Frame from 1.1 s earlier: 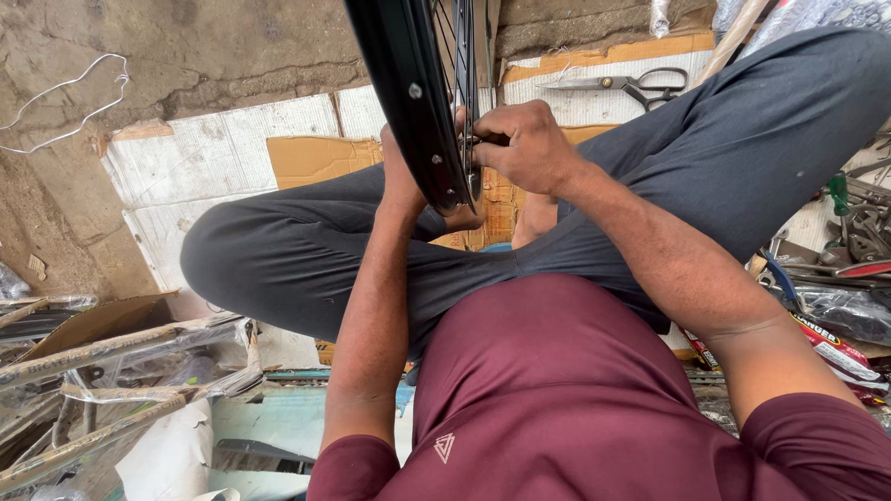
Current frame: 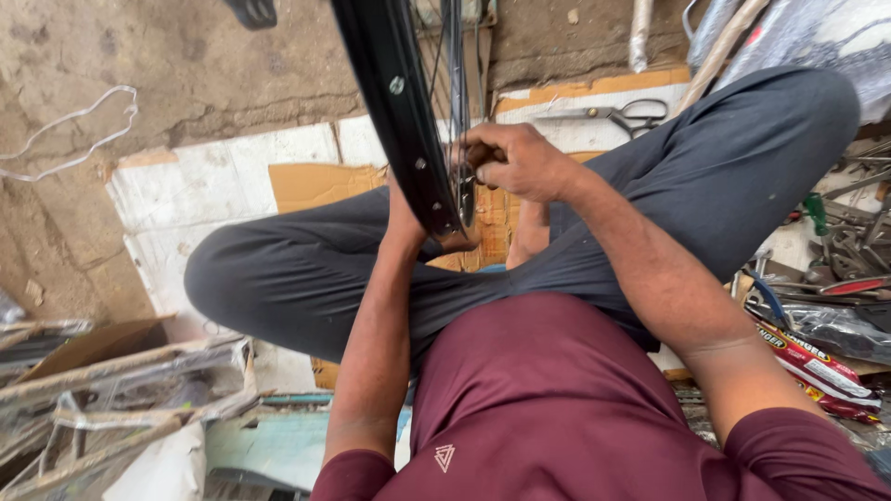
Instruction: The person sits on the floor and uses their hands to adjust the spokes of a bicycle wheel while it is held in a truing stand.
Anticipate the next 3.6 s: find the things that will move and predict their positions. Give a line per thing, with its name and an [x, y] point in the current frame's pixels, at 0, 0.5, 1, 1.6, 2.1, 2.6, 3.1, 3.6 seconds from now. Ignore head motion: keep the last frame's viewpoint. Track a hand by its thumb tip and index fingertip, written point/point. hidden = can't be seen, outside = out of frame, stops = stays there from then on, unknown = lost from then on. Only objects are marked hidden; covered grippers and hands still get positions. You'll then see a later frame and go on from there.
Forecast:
black spoked bicycle wheel: [415, 90] [401, 105] [406, 114] [422, 116] [427, 123] [416, 121] [421, 124] [436, 5]
small metal spoke wrench: [469, 170] [471, 168] [476, 130] [466, 159] [468, 168] [471, 160] [468, 170] hidden
left hand: [456, 157]/[450, 156] [458, 153]/[467, 145] [449, 124]/[426, 87] [460, 147]/[451, 147] [463, 151]/[464, 169] [458, 160]/[454, 147] [462, 159]/[452, 172] [459, 176]/[464, 158]
right hand: [477, 171]/[460, 148] [472, 143]/[463, 137] [480, 132]/[470, 116] [473, 153]/[465, 140] [476, 163]/[466, 155] [474, 154]/[464, 154] [479, 154]/[464, 153] [458, 167]/[460, 154]

